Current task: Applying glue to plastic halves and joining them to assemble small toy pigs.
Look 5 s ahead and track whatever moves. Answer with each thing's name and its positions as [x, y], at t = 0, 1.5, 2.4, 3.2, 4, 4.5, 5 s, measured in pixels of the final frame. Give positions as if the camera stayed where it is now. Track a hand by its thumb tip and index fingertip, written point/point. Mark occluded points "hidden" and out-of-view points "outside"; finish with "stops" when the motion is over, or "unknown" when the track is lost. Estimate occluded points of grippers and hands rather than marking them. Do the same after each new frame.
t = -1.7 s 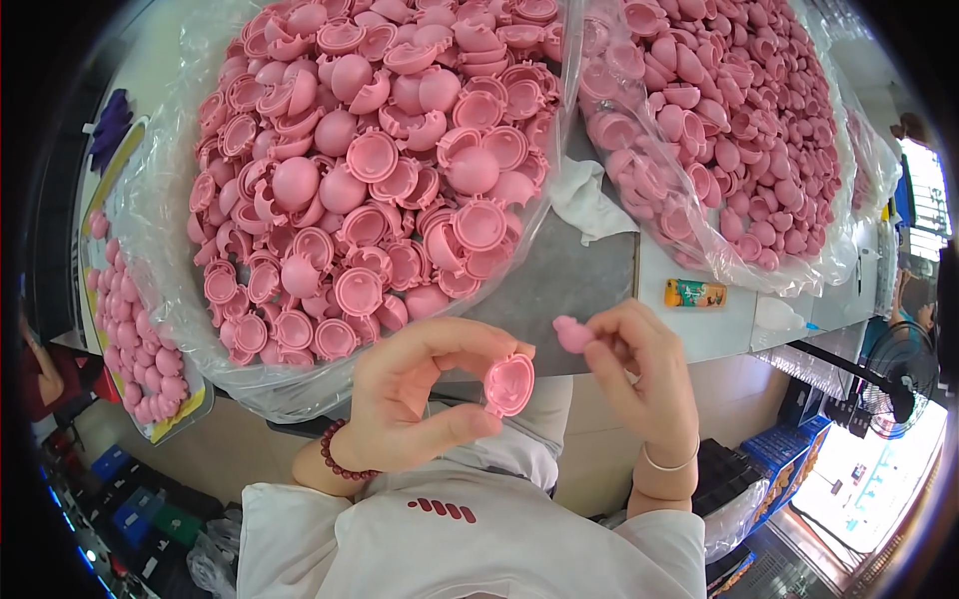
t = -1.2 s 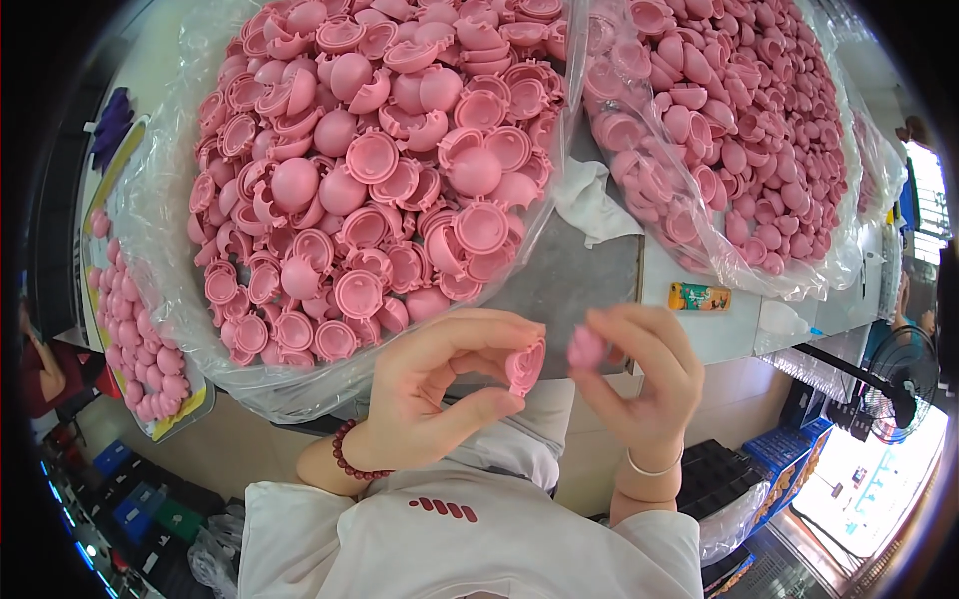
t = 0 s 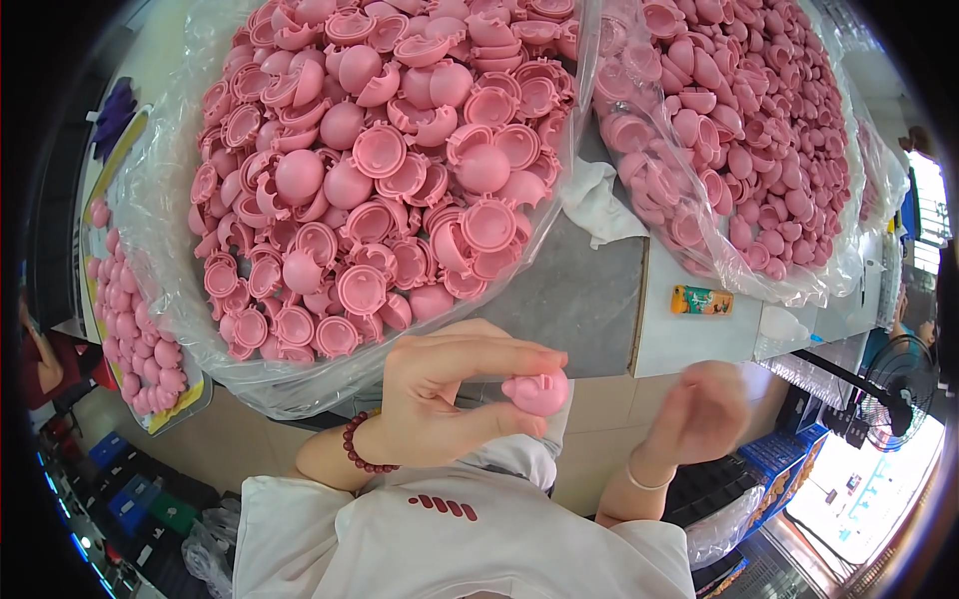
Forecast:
pink plastic pig back half: hidden [224, 285] [560, 374] [561, 380] [549, 384] [540, 390] [553, 429]
glue bottle with blue nozzle: [784, 326] [735, 366] [678, 464] [664, 456] [752, 428] [787, 326] [787, 326]
left hand: [539, 438]/[545, 364] [222, 293]/[211, 282] [542, 403]/[561, 318] [535, 414]/[554, 339] [534, 415]/[543, 363] [514, 416]/[540, 341] [535, 471]/[558, 399]
right hand: [685, 384]/[718, 382] [748, 380]/[755, 339] [652, 552]/[677, 423] [649, 544]/[660, 407] [745, 447]/[788, 396] [793, 336]/[818, 349] [729, 221]/[733, 186]

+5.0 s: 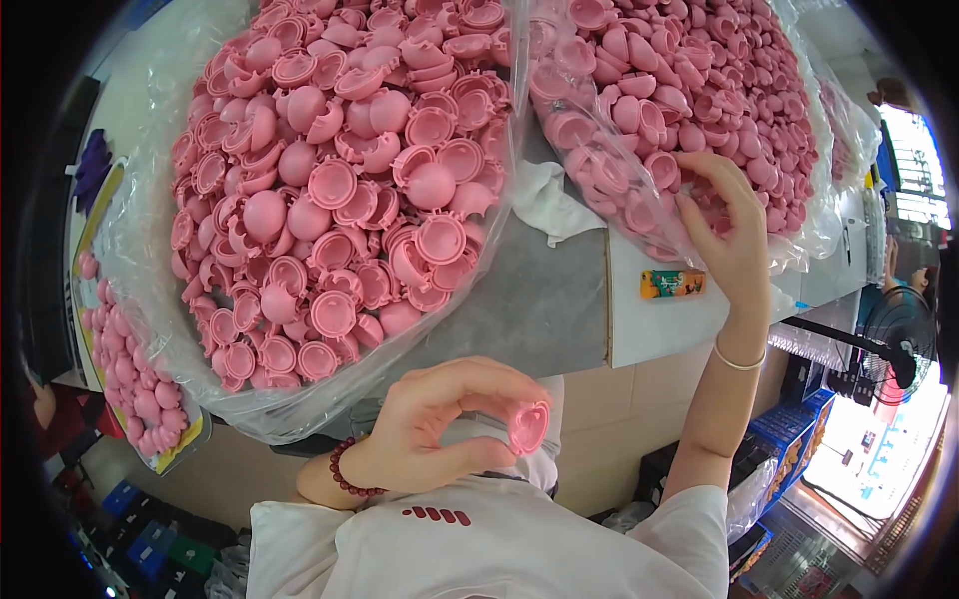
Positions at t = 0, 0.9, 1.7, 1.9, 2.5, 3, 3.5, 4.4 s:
pink plastic pig back half: [527, 427] [485, 402] [508, 381] [504, 380] [494, 399] [455, 420] hidden hidden
pink plastic pig face half: hidden [548, 298] [525, 387] [512, 393] [508, 406] [470, 422] hidden hidden
glue bottle with blue nozzle: [778, 302] [778, 302] [778, 302] [778, 302] [778, 302] [664, 340] [688, 336] [601, 397]
left hand: [515, 470]/[529, 398] [469, 435]/[475, 359] [505, 417]/[506, 351] [514, 432]/[510, 346] [502, 460]/[514, 370] [441, 471]/[486, 384] [130, 356]/[114, 349] [529, 446]/[534, 385]
right hand: [689, 199]/[688, 163] [593, 324]/[592, 302] [521, 386]/[536, 359] [515, 404]/[545, 389] [767, 294]/[783, 291] [686, 366]/[675, 283] [708, 347]/[706, 301] [620, 437]/[619, 341]

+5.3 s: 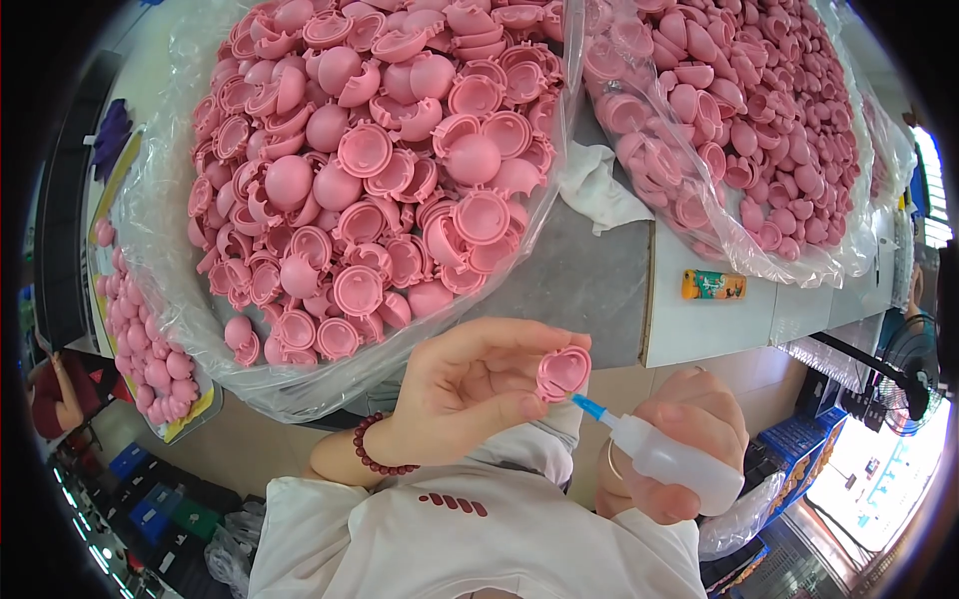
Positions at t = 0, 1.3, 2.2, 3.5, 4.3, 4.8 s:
pink plastic pig back half: [562, 373] [550, 371] [563, 386] [559, 406] [566, 391] [570, 388]
pink plastic pig face half: hidden hidden hidden [663, 310] [619, 404] [588, 399]
glue bottle with blue nozzle: [674, 463] [691, 458] [797, 310] stops
left hand: [544, 415]/[553, 334] [536, 418]/[531, 335] [549, 435]/[559, 352] [540, 461]/[560, 329] [549, 434]/[555, 326] [545, 423]/[552, 326]
right hand: [647, 533]/[661, 408] [691, 525]/[698, 408] [810, 303]/[836, 313] [672, 320]/[679, 285] [593, 421]/[645, 380] [551, 426]/[604, 381]

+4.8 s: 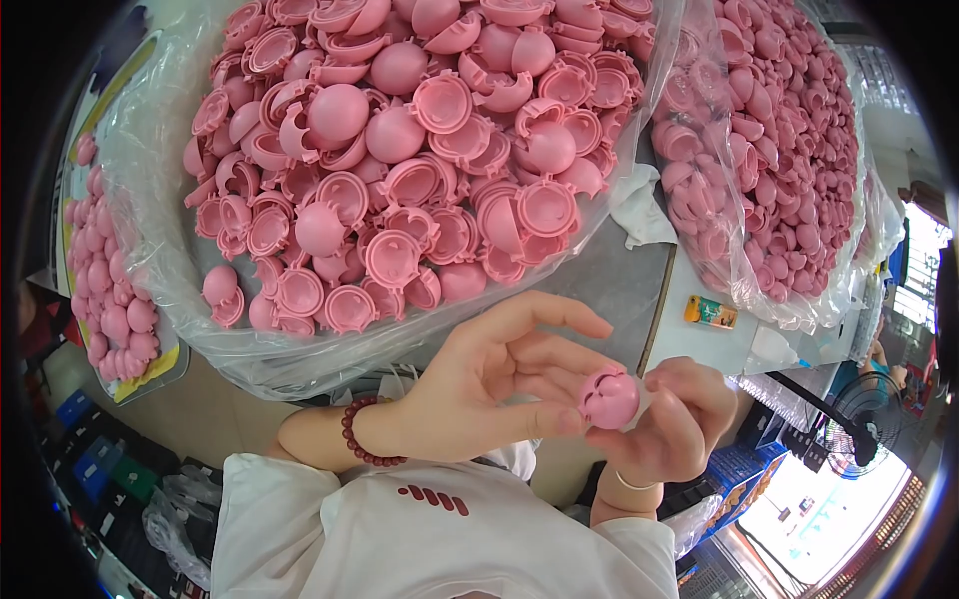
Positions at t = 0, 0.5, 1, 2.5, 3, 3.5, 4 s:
pink plastic pig back half: [602, 392] [633, 401] [669, 364] [670, 381] [687, 374] [684, 390] [645, 385]
pink plastic pig face half: [614, 404] [641, 411] [669, 361] [674, 382] [689, 374] [684, 386] [646, 384]
white tissue: [643, 210] [643, 210] [643, 210] [642, 356] [653, 361] [613, 312] hidden
left hand: [572, 424]/[592, 329] [583, 440]/[601, 322] [582, 390]/[607, 312] [611, 381]/[646, 376] [608, 357]/[629, 347] [599, 299]/[637, 242] [489, 459]/[521, 436]
right hand: [568, 427]/[638, 388] [584, 414]/[648, 393] [664, 399]/[676, 339] [659, 417]/[677, 352] [690, 409]/[685, 341] [694, 418]/[679, 355] [634, 408]/[646, 352]

